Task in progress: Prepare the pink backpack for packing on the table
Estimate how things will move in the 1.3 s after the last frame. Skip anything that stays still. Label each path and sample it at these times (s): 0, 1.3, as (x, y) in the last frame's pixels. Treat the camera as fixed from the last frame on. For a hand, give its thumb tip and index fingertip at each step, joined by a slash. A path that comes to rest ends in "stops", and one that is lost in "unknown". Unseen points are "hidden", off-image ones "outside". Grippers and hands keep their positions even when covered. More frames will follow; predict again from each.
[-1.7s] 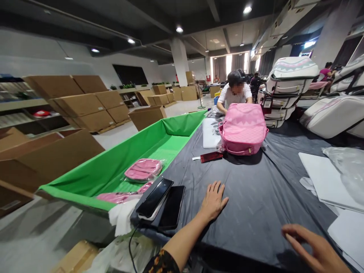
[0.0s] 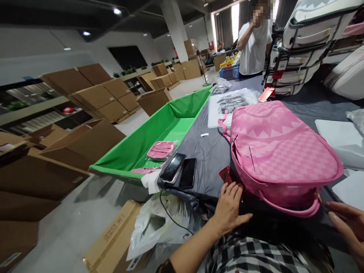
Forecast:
pink backpack: (277, 154) (273, 169)
left hand: (251, 213)/(243, 187) (269, 213)/(276, 192)
right hand: (325, 214)/(322, 208) (345, 222)/(320, 210)

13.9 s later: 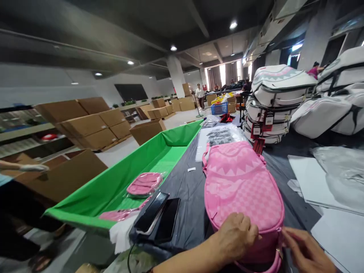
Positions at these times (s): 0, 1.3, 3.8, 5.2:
pink backpack: (243, 196) (239, 191) (218, 189) (218, 189)
left hand: (258, 237)/(247, 235) (276, 249)/(271, 246) unknown

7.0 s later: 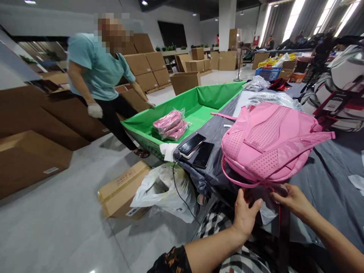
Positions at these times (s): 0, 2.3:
red and black hang tag: (283, 224) (266, 213)

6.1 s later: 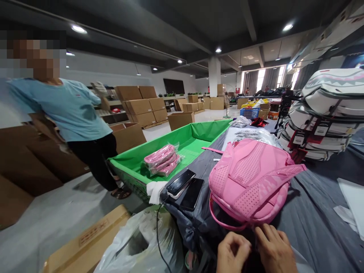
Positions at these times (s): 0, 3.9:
left hand: (248, 241)/(244, 246) (260, 237)/(261, 239)

